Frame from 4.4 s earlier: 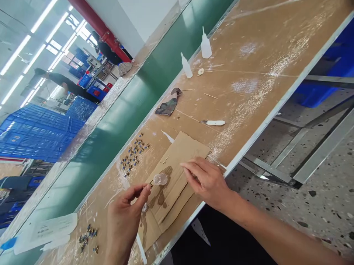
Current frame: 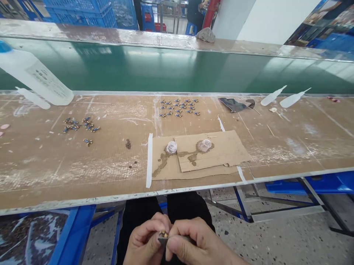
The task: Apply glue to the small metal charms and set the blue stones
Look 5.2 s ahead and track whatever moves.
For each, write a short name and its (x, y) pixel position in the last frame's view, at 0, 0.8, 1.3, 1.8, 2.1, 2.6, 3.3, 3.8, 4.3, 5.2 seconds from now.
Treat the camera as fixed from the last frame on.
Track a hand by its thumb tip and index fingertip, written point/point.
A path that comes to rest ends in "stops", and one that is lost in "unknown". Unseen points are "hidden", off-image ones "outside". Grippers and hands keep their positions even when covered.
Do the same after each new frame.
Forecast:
small metal charm: (164, 235) (164, 242) (165, 235) (164, 239) (161, 236) (157, 229) (161, 220) (159, 218) (159, 222) (159, 230)
small white-handled knife: (169, 240) (167, 248) (167, 245) (166, 246) (163, 244) (179, 212) (177, 211) (176, 206) (164, 226) (164, 236)
left hand: (167, 235)/(162, 234) (169, 244)/(164, 245) (167, 241)/(163, 235) (165, 241)/(163, 237) (160, 238)/(158, 239) (162, 237)/(157, 234) (163, 225)/(159, 220) (159, 220)/(157, 216) (159, 225)/(153, 216) (160, 233)/(156, 227)
right hand: (165, 246)/(169, 263) (166, 254)/outside (168, 249)/outside (166, 247)/outside (166, 243)/(171, 264) (183, 209)/(179, 227) (165, 219)/(170, 226) (165, 212)/(169, 222) (166, 228)/(168, 243) (169, 240)/(170, 255)

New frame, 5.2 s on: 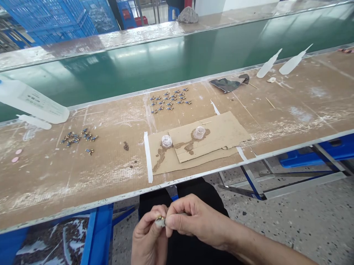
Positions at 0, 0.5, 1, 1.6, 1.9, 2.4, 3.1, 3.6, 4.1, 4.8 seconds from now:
small metal charm: (160, 219) (156, 211) (158, 208) (160, 210) (157, 208) (160, 216) (158, 218) (159, 221) (161, 223) (158, 219)
small white-handled knife: (163, 223) (174, 191) (174, 199) (173, 198) (166, 208) (162, 220) (167, 221) (168, 224) (168, 226) (164, 218)
left hand: (161, 221)/(158, 217) (155, 212)/(154, 210) (158, 210)/(158, 206) (160, 213)/(158, 210) (159, 211)/(154, 205) (159, 221)/(157, 214) (160, 222)/(158, 221) (161, 223)/(159, 222) (162, 226)/(159, 224) (157, 226)/(154, 227)
right hand: (168, 226)/(170, 239) (178, 189)/(178, 204) (159, 210)/(161, 212) (159, 210)/(164, 213) (165, 198)/(170, 219) (164, 219)/(170, 234) (169, 225)/(167, 241) (169, 228)/(169, 247) (169, 230)/(170, 247) (168, 215)/(173, 229)

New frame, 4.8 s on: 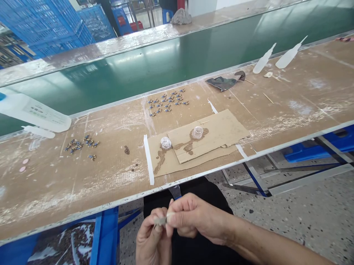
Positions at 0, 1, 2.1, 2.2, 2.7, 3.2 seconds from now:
small metal charm: (160, 220) (159, 210) (159, 198) (162, 181) (202, 124) (206, 123)
small white-handled knife: (165, 219) (171, 197) (207, 168) (223, 145) (246, 119) (258, 119)
left hand: (159, 227)/(157, 228) (157, 212)/(158, 210) (161, 197)/(153, 194) (163, 185)/(153, 181) (204, 126)/(197, 128) (208, 123)/(201, 127)
right hand: (169, 216)/(174, 230) (159, 209)/(163, 215) (201, 167)/(195, 175) (228, 144)/(215, 152) (250, 115)/(237, 122) (264, 116)/(249, 120)

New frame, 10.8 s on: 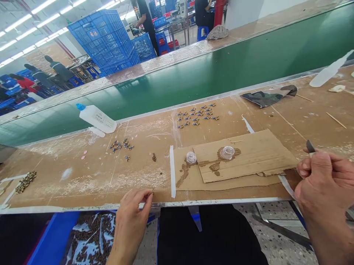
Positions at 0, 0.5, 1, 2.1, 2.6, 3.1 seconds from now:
small metal charm: (152, 191) (156, 187) (154, 166) (172, 123) stops
small metal charm: (127, 158) (127, 158) (127, 158) (127, 158) (126, 158) (137, 155)
left hand: (152, 195)/(153, 195) (156, 190)/(155, 191) (154, 169)/(152, 169) (137, 167)/(140, 167) (123, 162)/(129, 160) (137, 158)/(138, 156)
right hand: (314, 154)/(312, 160) (318, 151)/(311, 154) (323, 149)/(311, 153) unknown

